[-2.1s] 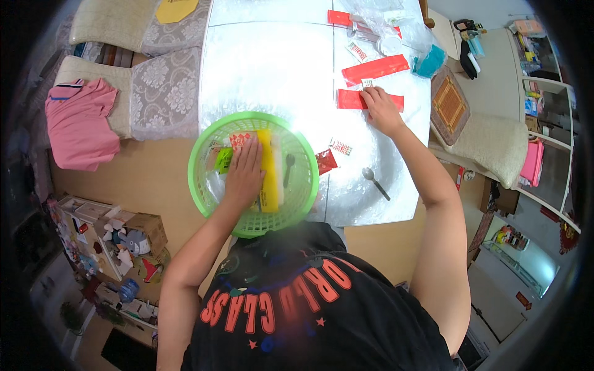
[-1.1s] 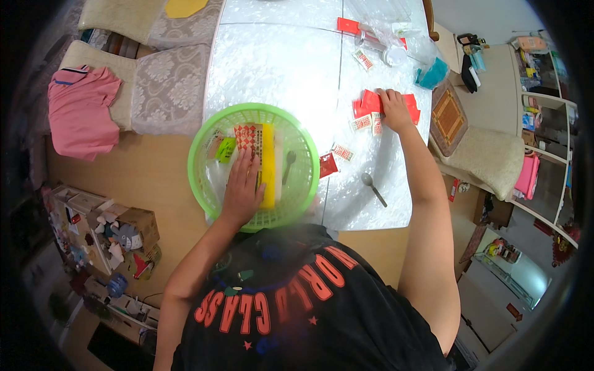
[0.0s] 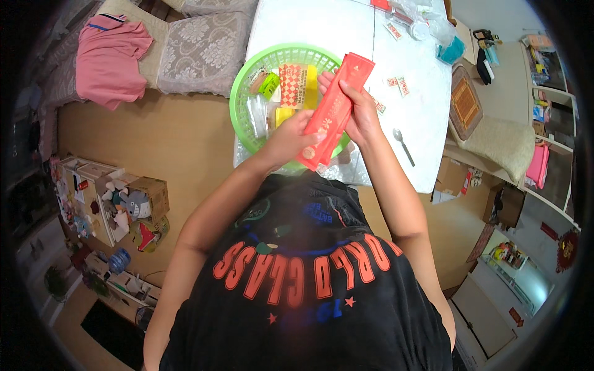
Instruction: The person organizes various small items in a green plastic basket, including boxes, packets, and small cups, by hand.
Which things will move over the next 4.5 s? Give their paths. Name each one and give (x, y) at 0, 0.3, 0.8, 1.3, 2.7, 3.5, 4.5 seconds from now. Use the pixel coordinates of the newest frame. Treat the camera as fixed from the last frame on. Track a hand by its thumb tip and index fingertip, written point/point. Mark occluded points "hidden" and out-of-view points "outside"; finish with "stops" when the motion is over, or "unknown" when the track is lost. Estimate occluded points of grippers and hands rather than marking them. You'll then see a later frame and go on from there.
long red paper packets: (335, 111) (300, 94) (305, 106) stops
small white and red sachets: (378, 105) (378, 105) (378, 105) (377, 103) (388, 84) (376, 99) (361, 49)
left hand: (320, 121)/(329, 118) (302, 110)/(306, 109) (304, 125)/(291, 98) (317, 121)/(309, 92) (313, 112)/(307, 97) (365, 86)/(351, 82) (360, 57)/(353, 54)
right hand: (346, 79)/(333, 74) (344, 90)/(336, 87) (404, 150)/(405, 147) (377, 110)/(383, 102) (388, 89)/(383, 83) (385, 96)/(384, 69) (372, 81)/(368, 65)

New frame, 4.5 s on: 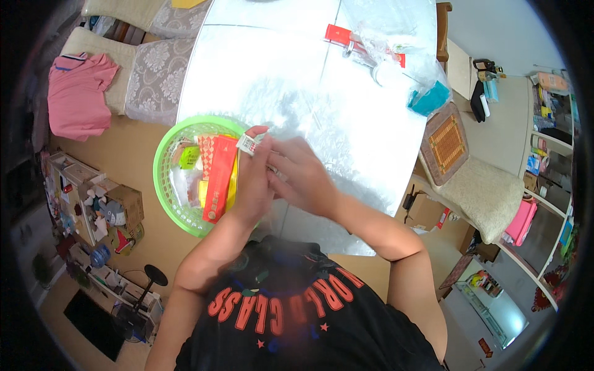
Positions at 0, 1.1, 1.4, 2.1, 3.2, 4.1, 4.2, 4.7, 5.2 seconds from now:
small white and red sachets: (252, 144) (279, 169) (272, 187) (249, 232) (191, 241) (179, 220) (169, 218) (189, 247) (192, 249)
clear thin plastic bag: (373, 45) (326, 140) (321, 183) (271, 243) (201, 265) (183, 232) (181, 231) (186, 237) (199, 232)
left hand: (264, 142)/(266, 129) (295, 140)/(299, 140) (289, 189)/(293, 181) (251, 264)/(247, 247) (187, 265)/(185, 257) (174, 244)/(158, 234) (169, 241)/(152, 229) (165, 249)/(161, 226) (182, 236)/(180, 239)
right hand: (274, 174)/(267, 158) (351, 157)/(342, 135) (372, 223)/(359, 173) (279, 257)/(284, 243) (212, 278)/(212, 262) (186, 261)/(193, 229) (189, 252)/(192, 229) (193, 257)/(187, 237) (213, 237)/(184, 225)

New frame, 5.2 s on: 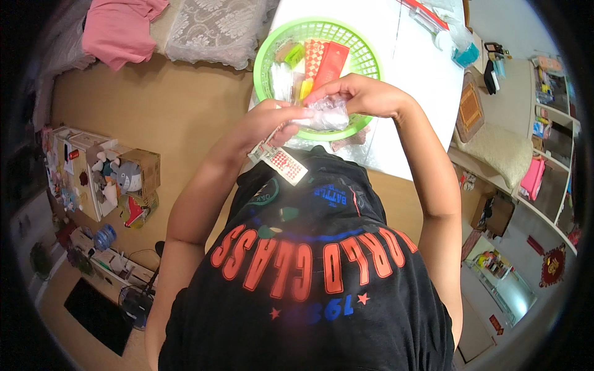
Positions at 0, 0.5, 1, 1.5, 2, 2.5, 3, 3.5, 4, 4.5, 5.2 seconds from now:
small white and red sachets: (280, 160) (299, 150) (290, 143) (269, 107) (285, 118) hidden hidden hidden hidden hidden hidden
clear thin plastic bag: (323, 114) (322, 117) (284, 76) (283, 66) (299, 92) (267, 80) (264, 85) (278, 71) (274, 76) (279, 79) (291, 79)
small lime green packet: (294, 55) (294, 55) (294, 55) (294, 55) (294, 55) (294, 55) (294, 55) (301, 70) (304, 63) (304, 63) (301, 55)
left hand: (305, 115)/(298, 122) (312, 159)/(307, 132) (304, 145)/(303, 137) (289, 101)/(285, 99) (300, 117)/(301, 111) (308, 115)/(289, 96) (308, 116)/(294, 102) (287, 104)/(273, 94) (266, 80)/(250, 67) (274, 81)/(249, 70) (276, 77)/(253, 70)
right hand: (349, 113)/(310, 102) (334, 131)/(324, 123) (295, 86)/(300, 75) (305, 85)/(310, 75) (318, 112)/(310, 102) (282, 72)/(274, 73) (282, 88)/(277, 87) (305, 69)/(299, 56) (288, 92)/(284, 80) (290, 94)/(282, 86) (300, 50)/(307, 47)

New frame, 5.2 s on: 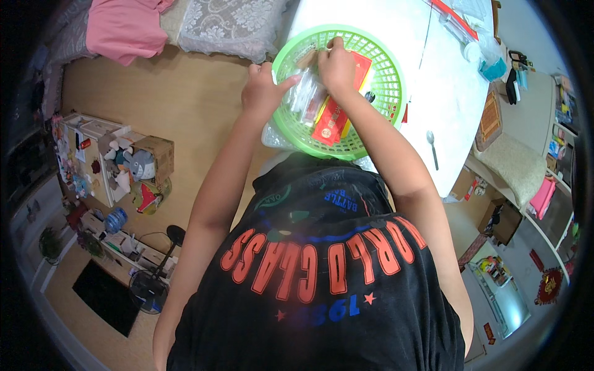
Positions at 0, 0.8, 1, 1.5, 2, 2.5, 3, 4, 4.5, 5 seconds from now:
small white and red sachets: hidden hidden (307, 80) (351, 109) (364, 139) (380, 144) (372, 138) (374, 145) (363, 139) (371, 143)
left hand: (298, 82)/(273, 72) (308, 72)/(319, 52) (313, 61)/(315, 46) (354, 90)/(373, 84) (378, 129)/(392, 93) (377, 131)/(396, 107) (372, 133)/(386, 107) (365, 122)/(383, 114) (360, 123)/(379, 108) (361, 105)/(374, 107)
right hand: (324, 53)/(331, 50) (332, 57)/(330, 47) (365, 69)/(360, 64) (373, 126)/(387, 107) (372, 148)/(392, 129) (417, 153)/(411, 141) (421, 155)/(411, 136) (414, 149)/(413, 134) (371, 148)/(371, 136) (410, 157)/(402, 138)

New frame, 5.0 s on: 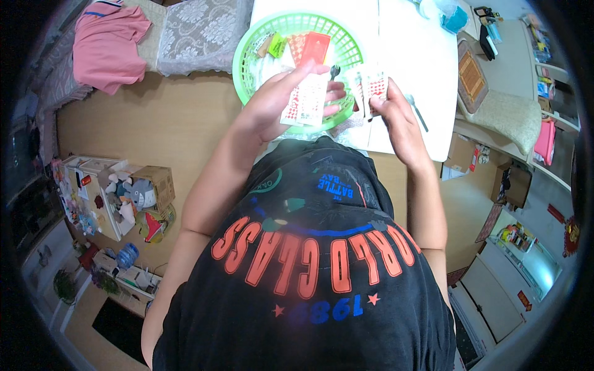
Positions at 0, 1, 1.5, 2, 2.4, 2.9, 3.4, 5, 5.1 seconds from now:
small white and red sachets: (329, 96) (327, 97) (314, 93) (309, 118) (338, 74) (333, 65) stops
left hand: (309, 63)/(328, 67) (305, 74)/(330, 81) (334, 94)/(335, 75) (310, 98)/(319, 93) (309, 81)/(320, 57) (309, 89)/(318, 63) (327, 87)/(334, 62) (318, 105)/(319, 88) (319, 106)/(320, 89)
right hand: (373, 98)/(361, 84) (348, 113)/(344, 105) (318, 117)/(313, 103) (308, 122)/(304, 105) (327, 77)/(338, 75) (364, 72)/(358, 67) (361, 94)/(379, 79) (375, 62)/(380, 61) (371, 63)/(376, 61)

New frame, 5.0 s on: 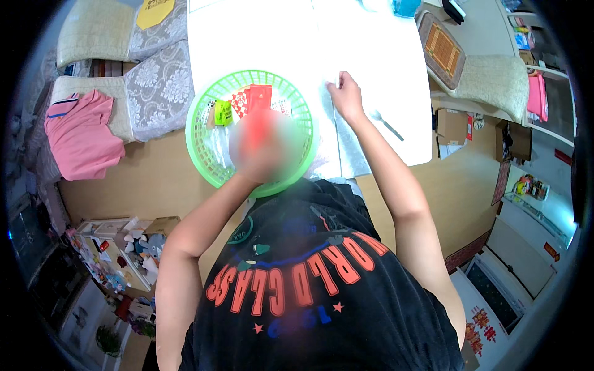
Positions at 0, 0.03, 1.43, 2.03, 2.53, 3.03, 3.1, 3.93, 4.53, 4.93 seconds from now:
green plastic basket: (251, 132) (251, 132) (251, 132) (251, 132) (251, 132) (251, 132) (251, 132) (240, 120) (277, 104) (288, 93)
small dark red sauce packet: hidden hidden (273, 140) hidden hidden hidden hidden hidden (273, 127) (273, 127)
translucent plastic straw: (329, 85) (323, 88) (323, 73) (324, 55) (387, 106) (469, 151) (467, 157) hidden hidden hidden
left hand: (283, 147)/(279, 131) (284, 148)/(280, 131) (280, 160)/(286, 144) (284, 143)/(283, 132) (281, 144)/(278, 127) (272, 134)/(269, 130) (272, 128)/(269, 125) (273, 91)/(265, 88) (318, 138)/(310, 112) (320, 151)/(324, 128)
right hand: (328, 85)/(334, 81) (323, 90)/(328, 85) (326, 73)/(321, 72) (321, 48)/(327, 44) (390, 107)/(380, 109) (461, 178)/(449, 173) (457, 184)/(446, 179) (342, 244)/(337, 249) (397, 122)/(394, 116) (363, 13)/outside

